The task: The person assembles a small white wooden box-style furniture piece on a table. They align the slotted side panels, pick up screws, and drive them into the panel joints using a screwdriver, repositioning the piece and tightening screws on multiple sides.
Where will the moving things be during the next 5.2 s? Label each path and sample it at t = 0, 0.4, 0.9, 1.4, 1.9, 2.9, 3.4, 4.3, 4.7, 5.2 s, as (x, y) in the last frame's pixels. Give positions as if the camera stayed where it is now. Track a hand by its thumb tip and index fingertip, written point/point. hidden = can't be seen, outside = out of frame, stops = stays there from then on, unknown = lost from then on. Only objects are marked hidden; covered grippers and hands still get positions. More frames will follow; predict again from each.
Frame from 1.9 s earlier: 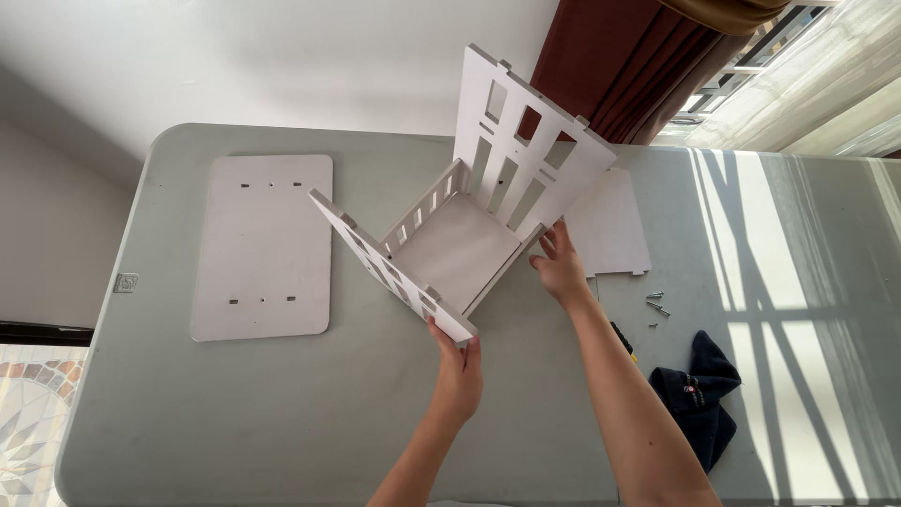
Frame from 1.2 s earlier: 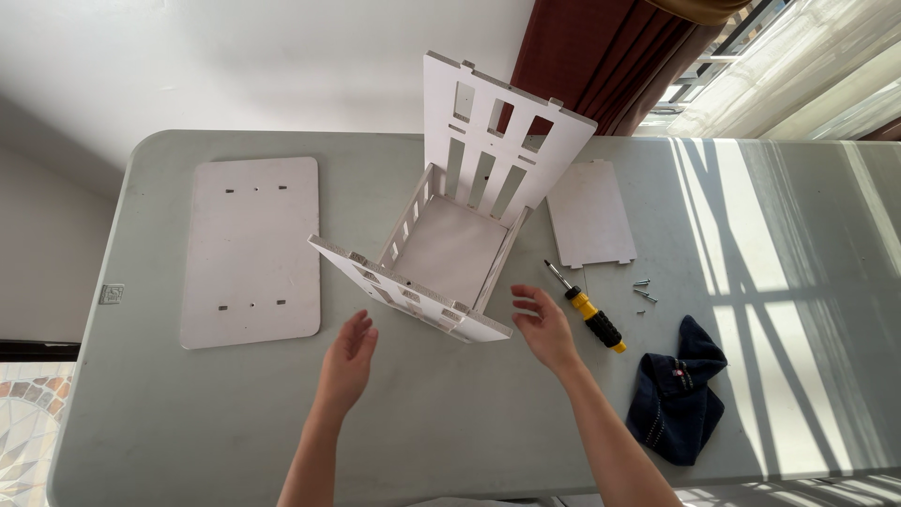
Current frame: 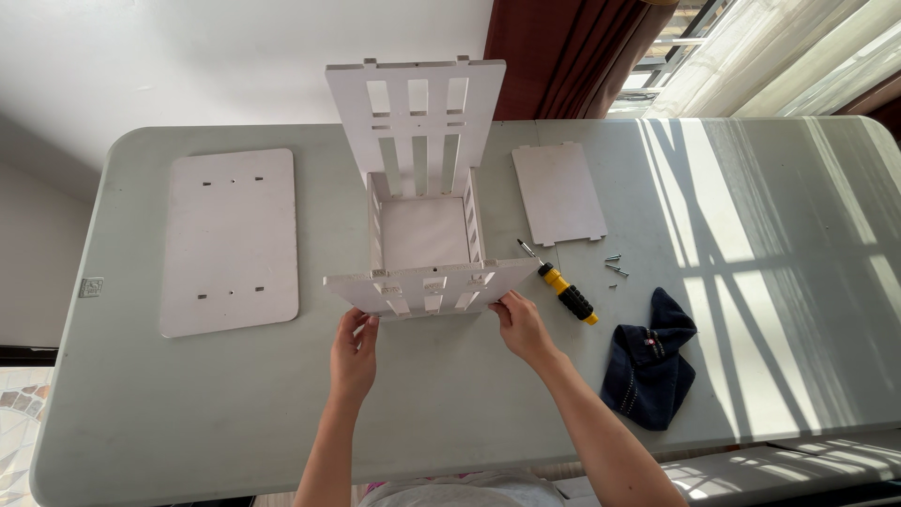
white slotted shelf assembly: (422, 225) (432, 238) (438, 253) (441, 245) (438, 242) (416, 235) (410, 232) (417, 223) stops
left hand: (373, 316)/(371, 305) (397, 340)/(399, 330) (396, 339)/(401, 329) (382, 323)/(395, 314) (364, 294)/(381, 299) (340, 249)/(354, 273) (337, 247)/(351, 271) (396, 277)/(379, 259) (587, 302)/(581, 289) (595, 292)/(591, 283)
right hand: (498, 305)/(488, 295) (516, 308)/(507, 303) (523, 317)/(509, 297) (529, 307)/(518, 298) (525, 284)/(506, 286) (487, 256)/(470, 263) (485, 253)/(473, 252) (520, 272)/(507, 262) (588, 302)/(581, 294) (609, 270)/(614, 262)

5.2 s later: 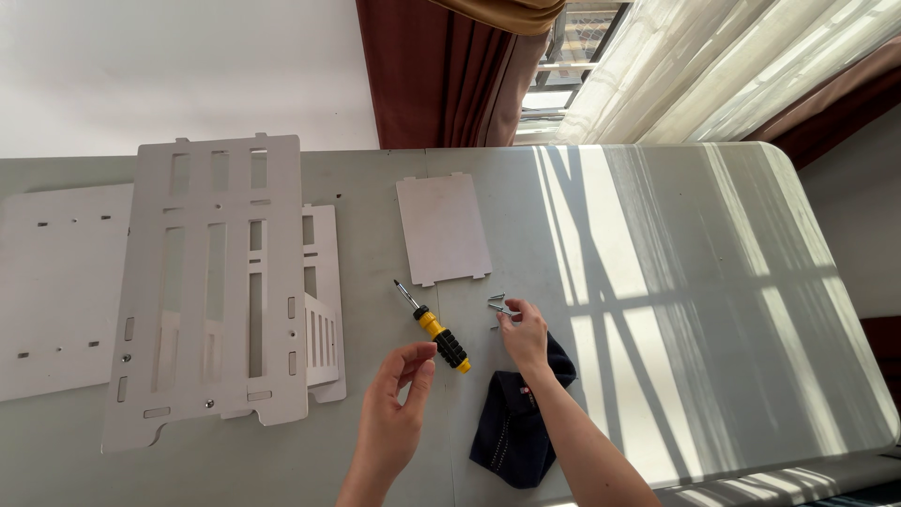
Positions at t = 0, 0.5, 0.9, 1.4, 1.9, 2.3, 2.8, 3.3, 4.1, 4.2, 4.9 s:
yellow and black screwdriver: (436, 331) (436, 331) (436, 331) (436, 331) (439, 325) (418, 316) (403, 318) (416, 315) (381, 296) (377, 296) (328, 291)
small silver screw: (504, 310) (488, 313) (471, 317) (425, 365) (370, 385) (299, 388) (239, 390) (265, 334) (311, 320) (313, 318) (299, 329)
left hand: (429, 364)/(432, 349) (438, 360)/(435, 342) (446, 358)/(433, 323) (421, 377)/(424, 366) (368, 399)/(367, 386) (295, 401)/(303, 383) (235, 400)/(247, 373) (266, 342)/(270, 323) (308, 325)/(307, 312) (308, 325)/(306, 314) (312, 328)/(299, 316)
right hand: (500, 313)/(507, 303) (497, 307)/(501, 308) (478, 310)/(477, 317) (450, 328)/(446, 332) (440, 358)/(455, 328) (435, 332)/(439, 316) (436, 332)/(452, 309) (453, 306)/(468, 278) (396, 280)/(415, 241) (395, 280)/(414, 239) (325, 272)/(345, 213)

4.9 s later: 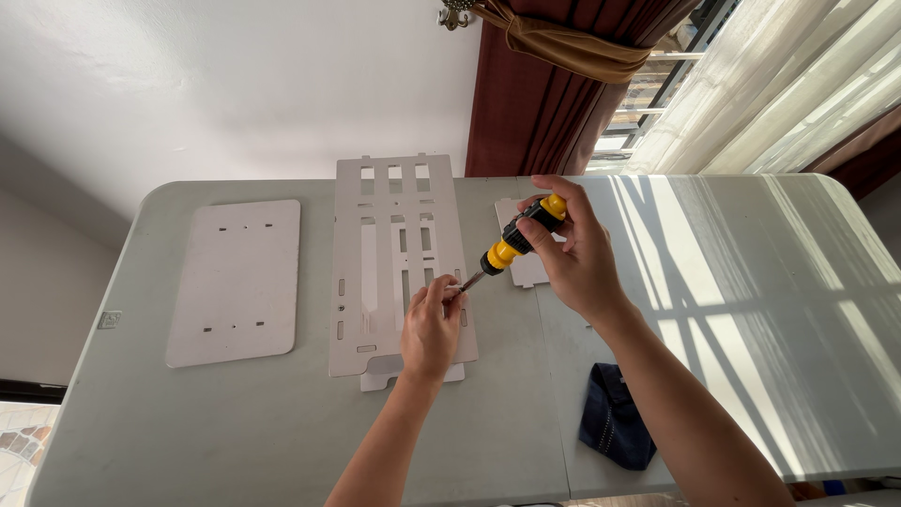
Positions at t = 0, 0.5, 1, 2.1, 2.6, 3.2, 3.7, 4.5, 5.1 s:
yellow and black screwdriver: (515, 242) (501, 240) (495, 237) (472, 239) (466, 239) (470, 243) (471, 243) (462, 248) (469, 244)
right hand: (521, 224)/(535, 183) (501, 226)/(509, 182) (496, 233)/(498, 174) (463, 244)/(465, 188) (466, 238)/(454, 191) (482, 236)/(462, 194) (466, 245)/(454, 195) (470, 253)/(452, 208) (478, 247)/(463, 193)

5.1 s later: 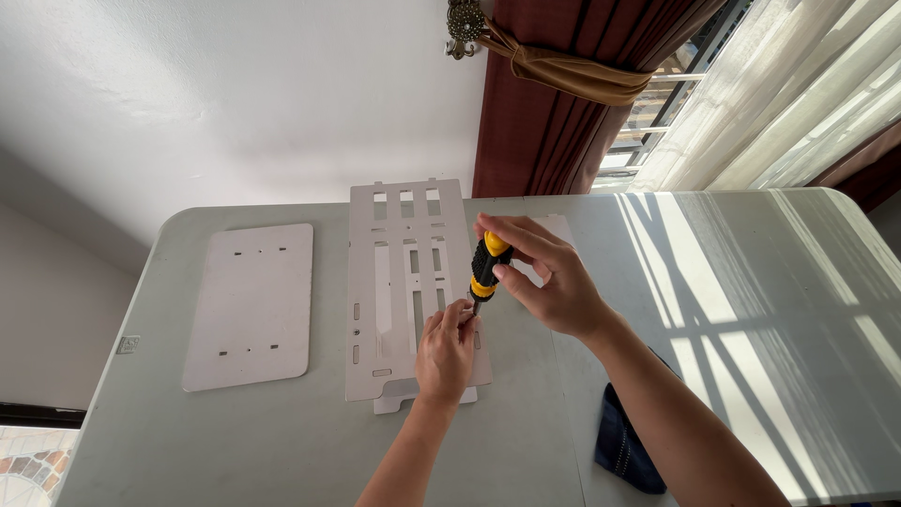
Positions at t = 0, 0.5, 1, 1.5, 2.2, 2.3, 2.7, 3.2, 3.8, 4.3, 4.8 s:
right hand: (496, 271)/(482, 219) (486, 276)/(478, 227) (495, 276)/(483, 224) (493, 271)/(484, 226) (501, 278)/(492, 226) (488, 282)/(482, 231) (491, 284)/(484, 235) (504, 278)/(496, 228) (507, 271)/(501, 222) (492, 280)/(489, 226) (510, 267)/(498, 218)

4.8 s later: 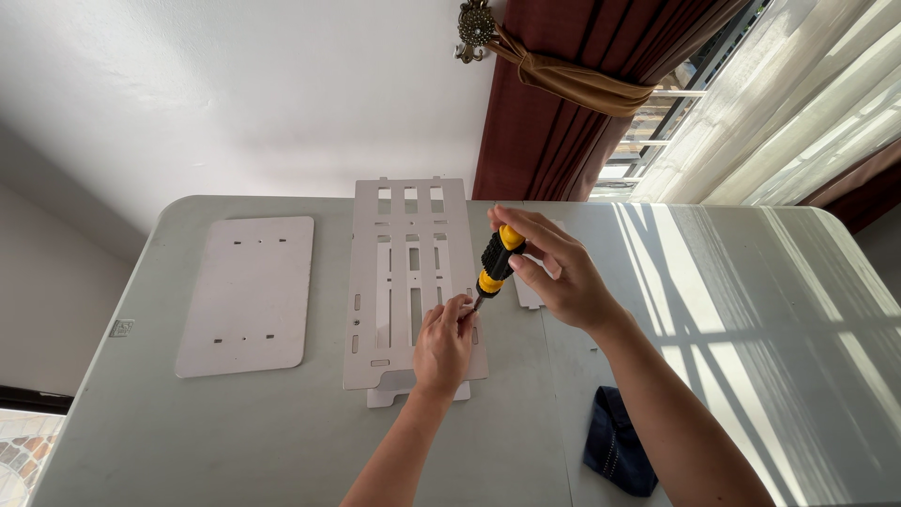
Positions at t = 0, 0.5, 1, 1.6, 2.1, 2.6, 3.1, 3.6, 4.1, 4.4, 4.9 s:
left hand: (474, 315)/(467, 301) (474, 314)/(468, 299) (476, 313)/(469, 297) (474, 314)/(470, 297) (421, 303)/(407, 279) (372, 305)/(343, 294) stops
right hand: (511, 262)/(502, 213) (490, 273)/(484, 226) (500, 269)/(494, 219) (492, 270)/(479, 219) (482, 279)/(473, 231) (493, 270)/(481, 219) (492, 268)/(490, 216) (497, 264)/(483, 217) (486, 269)/(479, 221) (483, 273)/(472, 229) (486, 267)/(471, 223)

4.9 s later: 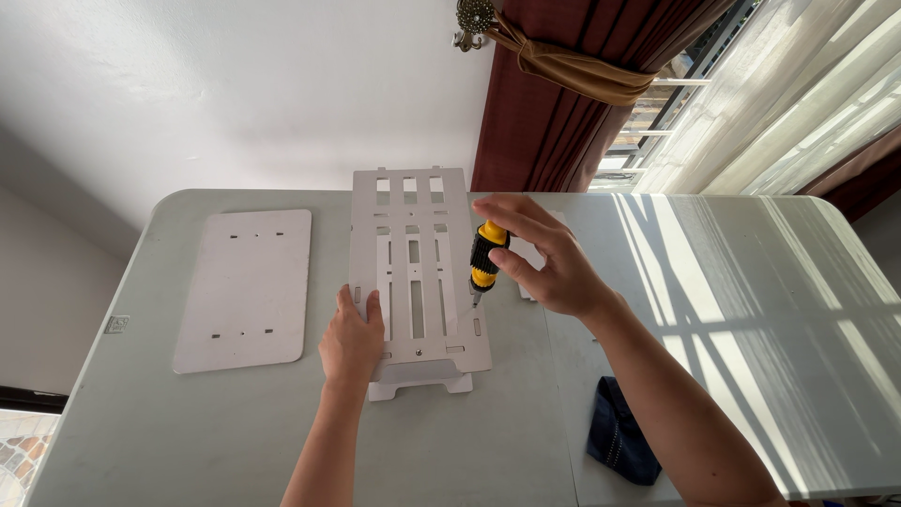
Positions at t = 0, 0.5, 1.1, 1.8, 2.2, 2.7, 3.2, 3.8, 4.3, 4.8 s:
right hand: (492, 257)/(477, 213) (484, 260)/(477, 212) (499, 258)/(484, 215) (494, 263)/(483, 219) (490, 265)/(480, 223) (499, 265)/(491, 227) (487, 261)/(488, 222) (501, 261)/(492, 221) (495, 265)/(486, 222) (499, 269)/(483, 227)

